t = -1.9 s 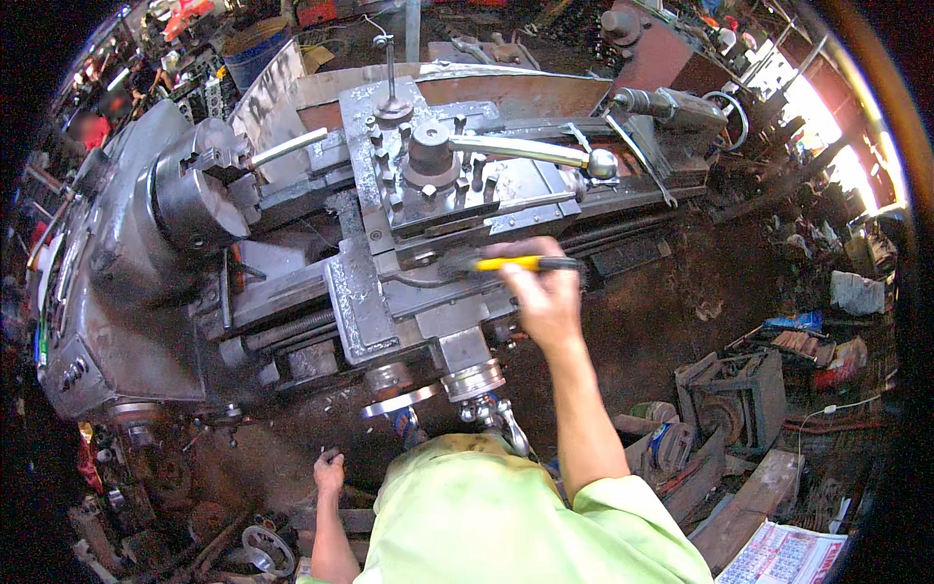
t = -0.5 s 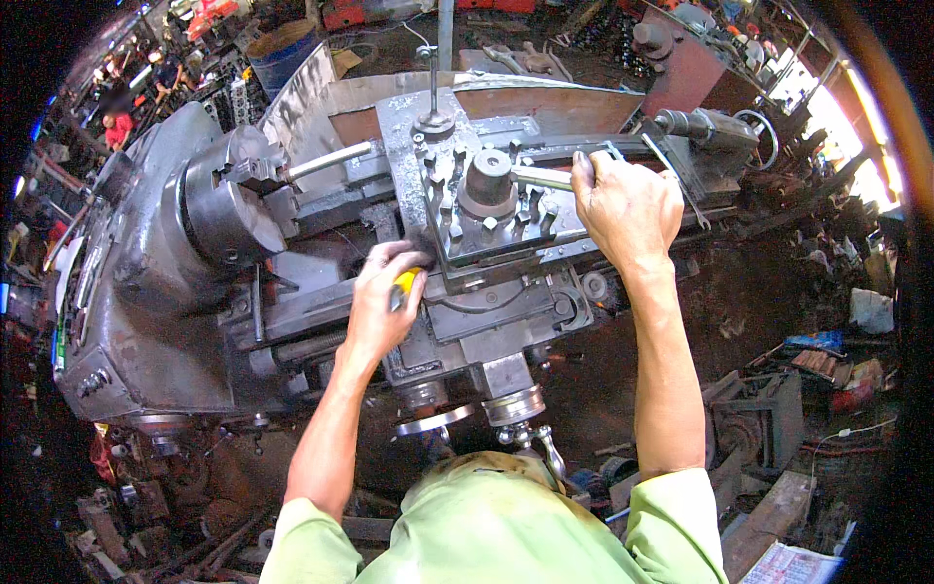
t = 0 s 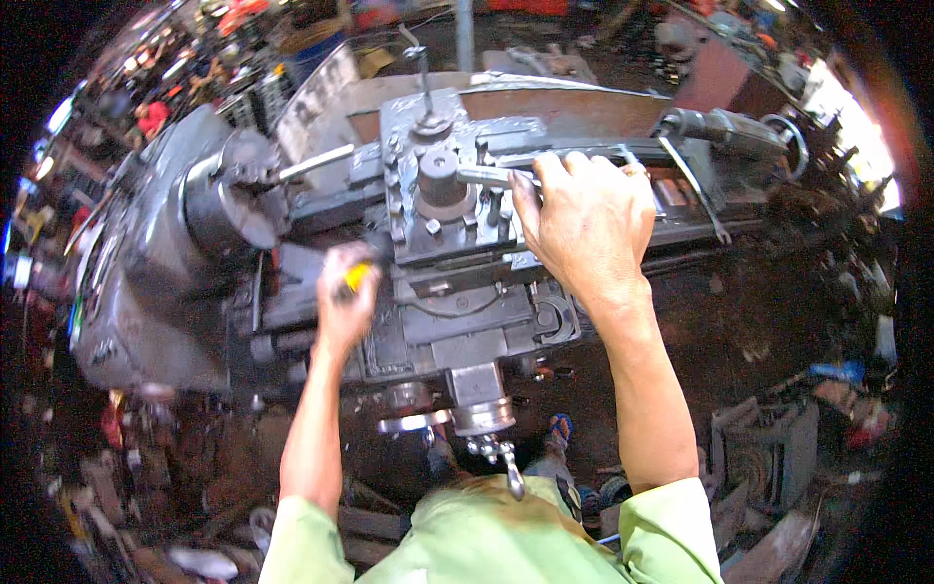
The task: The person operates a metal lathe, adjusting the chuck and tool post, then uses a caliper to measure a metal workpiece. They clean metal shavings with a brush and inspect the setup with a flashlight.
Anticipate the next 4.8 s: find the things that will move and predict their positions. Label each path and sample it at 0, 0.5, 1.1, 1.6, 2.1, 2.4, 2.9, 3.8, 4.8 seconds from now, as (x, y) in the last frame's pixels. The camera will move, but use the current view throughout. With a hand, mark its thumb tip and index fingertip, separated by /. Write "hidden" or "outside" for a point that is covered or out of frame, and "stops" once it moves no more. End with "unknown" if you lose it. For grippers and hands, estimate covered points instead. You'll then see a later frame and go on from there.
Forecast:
yellow-handled brush: (358, 274) (601, 385) (661, 128) (516, 104) (470, 151) (457, 153) (457, 156) (473, 181) (469, 174)
square tool post with ball-ended lever: (441, 187) (485, 190) (433, 196) (438, 208) (444, 200) (448, 195) (449, 184) hidden (448, 184)
left hand: (367, 277)/(370, 262) (575, 410)/(569, 378) (353, 187)/(346, 184) (336, 225)/(331, 226) (331, 236)/(323, 241) (333, 234)/(326, 239) (339, 227)/(331, 233) unknown
right hand: (522, 181)/(548, 179) (627, 406)/(613, 353) (686, 152)/(684, 143) (528, 115)/(524, 110) (479, 155)/(471, 153) (483, 166)/(471, 157) (479, 167)/(471, 159) (478, 181)/(467, 179) (478, 175)/(466, 176)

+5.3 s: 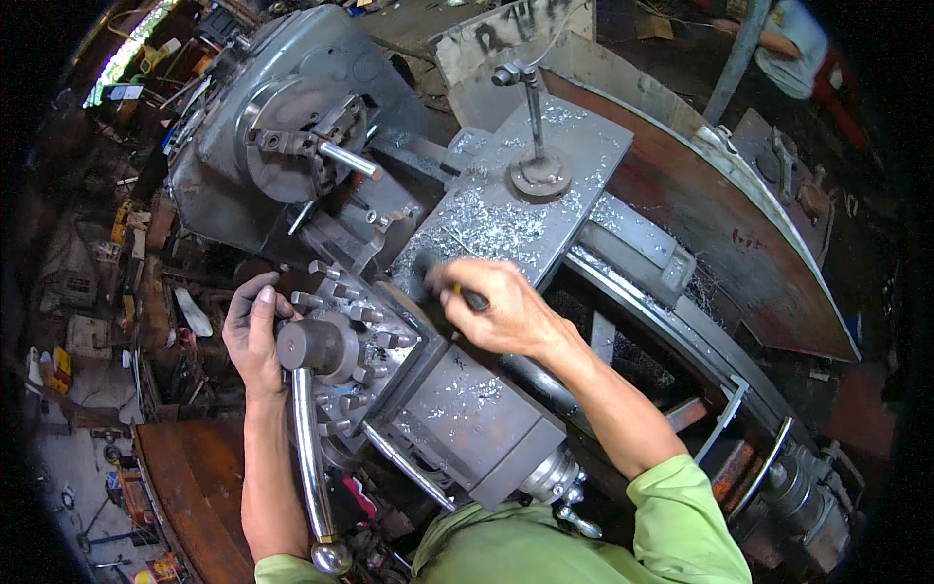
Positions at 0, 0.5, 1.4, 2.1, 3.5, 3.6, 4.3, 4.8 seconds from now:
yellow-handled brush: (452, 286) (719, 274) (319, 523) (326, 541) hidden hidden hidden hidden
square tool post with ball-ended lever: (333, 346) (333, 336) hidden hidden (418, 325) (413, 326) (354, 334) (286, 397)
metal hex key: hidden hidden hidden hidden hidden hidden (307, 336) (376, 359)
left hand: (266, 289)/(273, 276) (268, 280)/(276, 266) (330, 531)/(343, 522) (381, 517)/(381, 519) (216, 116)/(212, 114) (217, 106)/(213, 101) (294, 340)/(304, 323) (368, 365)/(376, 349)
right hand: (460, 293)/(446, 279) (740, 339)/(737, 318) (341, 564)/(303, 540) (346, 525)/(326, 501) (452, 485)/(475, 492) (451, 479)/(478, 492) (410, 460)/(436, 476) (349, 456)/(369, 446)

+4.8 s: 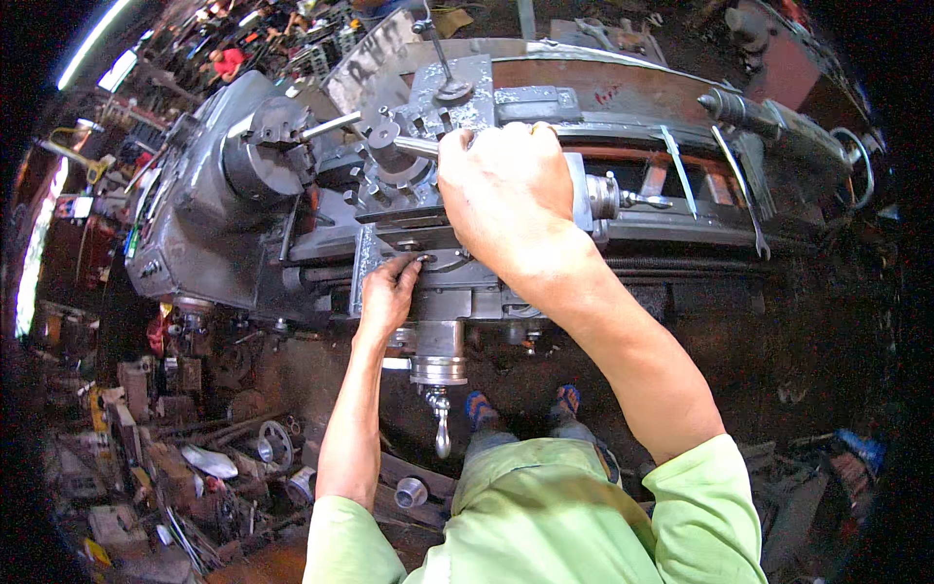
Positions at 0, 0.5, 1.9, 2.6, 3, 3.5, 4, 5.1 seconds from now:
square tool post with ball-ended lever: (394, 158) (395, 156) (391, 170) (411, 161) (413, 158) (424, 154) (408, 152) (462, 228)
metal hex key: (419, 260) (421, 261) (331, 316) (388, 215) (396, 209) hidden hidden hidden
left hand: (416, 264)/(414, 256) (424, 266)/(420, 260) (331, 319)/(336, 322) (388, 216)/(392, 207) (391, 215)/(396, 206) (401, 205)/(393, 199) (391, 234)/(388, 231) (433, 168)/(442, 159)
right hand: (465, 171)/(474, 150) (468, 177)/(471, 140) (492, 159)/(467, 130) (515, 171)/(509, 137) (518, 172)/(517, 143) (524, 163)/(542, 140) (513, 155)/(531, 125) (543, 203)/(554, 172)

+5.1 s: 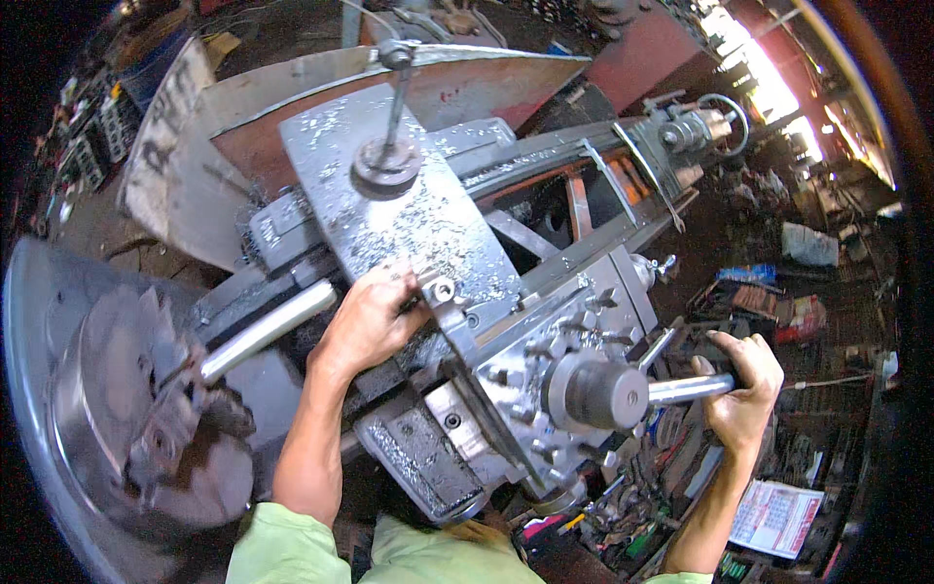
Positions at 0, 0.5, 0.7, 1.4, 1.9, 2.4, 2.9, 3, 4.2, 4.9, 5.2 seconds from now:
square tool post with ball-ended lever: (576, 391) (571, 409) (572, 408) (574, 405) (563, 380) (567, 372) (566, 378) (568, 377) (581, 390) stops
metal hex key: hidden (461, 315) (465, 316) (465, 320) (456, 313) (421, 344) (314, 433) (329, 446) (435, 505) stops
small chrome crank handle: (663, 267) (663, 267) (663, 267) (663, 267) (663, 267) (663, 267) (663, 267) (663, 267) (663, 267) (629, 251) (627, 253)
left hand: (425, 306)/(435, 289) (439, 328)/(446, 307) (434, 331)/(447, 307) (442, 333)/(455, 309) (448, 315)/(453, 297) (418, 339)/(412, 316) (306, 431)/(304, 411) (318, 446)/(315, 426) (417, 533)/(384, 535) (489, 385)/(451, 357) (468, 383)/(466, 349)
right hand: (703, 360)/(717, 337) (708, 367)/(721, 335) (707, 368)/(722, 334) (708, 362)/(722, 332) (704, 345)/(717, 324) (700, 336)/(715, 320) (693, 349)/(704, 324) (690, 349)/(704, 324) (672, 262)/(661, 251) (614, 245)/(604, 232) (607, 229)/(603, 223)

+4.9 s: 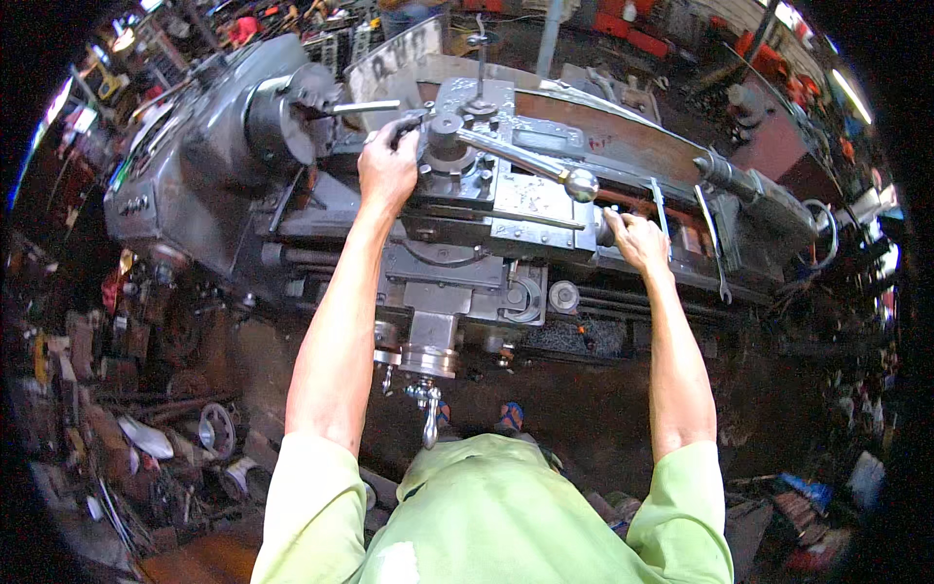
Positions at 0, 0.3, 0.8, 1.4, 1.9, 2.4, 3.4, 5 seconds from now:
left hand: (415, 132)/(413, 124) (411, 135)/(422, 127) (411, 132)/(418, 125) (392, 155)/(392, 143) (414, 304)/(407, 273) (416, 131)/(418, 127) (419, 140)/(427, 137) (421, 514)/(422, 509)
right hand: (606, 213)/(619, 224) (607, 202)/(618, 213) (608, 195)/(617, 203) (606, 190)/(617, 198) (605, 190)/(617, 198) (605, 190)/(615, 198) (605, 192)/(616, 198) (393, 281)/(396, 271)

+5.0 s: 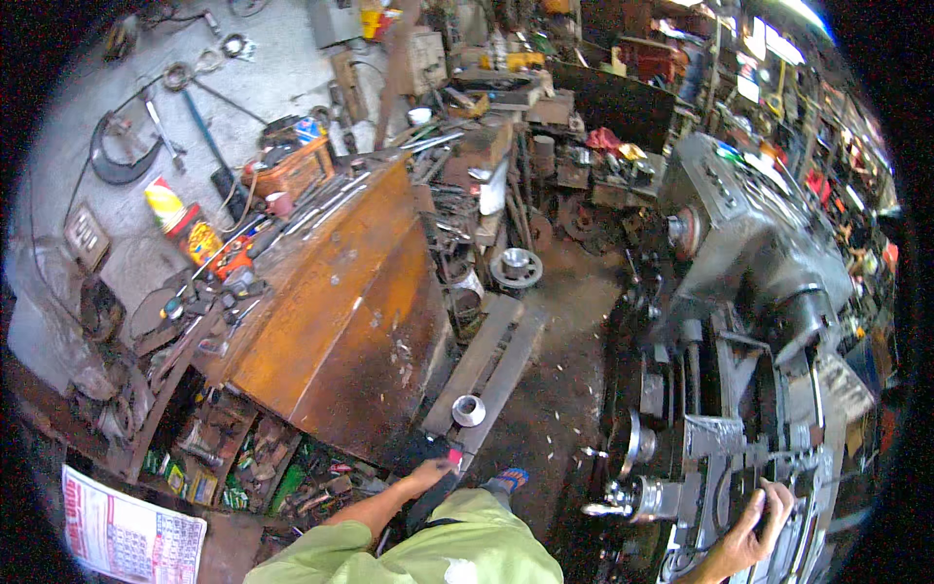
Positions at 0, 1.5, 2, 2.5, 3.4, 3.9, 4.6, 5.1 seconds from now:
black flashlight: hidden hidden hidden (466, 227) (674, 546) (709, 576) outside (694, 567)
carriage handwheel: (625, 442) (643, 426) (650, 438) (681, 471) (654, 465) (638, 444) (642, 454) (688, 453)
right hand: (763, 485)/(767, 484) (634, 442)/(643, 442) (612, 455)/(620, 452) (581, 455)/(631, 419) (662, 551)/(684, 545) (695, 574)/(718, 567) (710, 560)/outside (675, 547)/(718, 572)

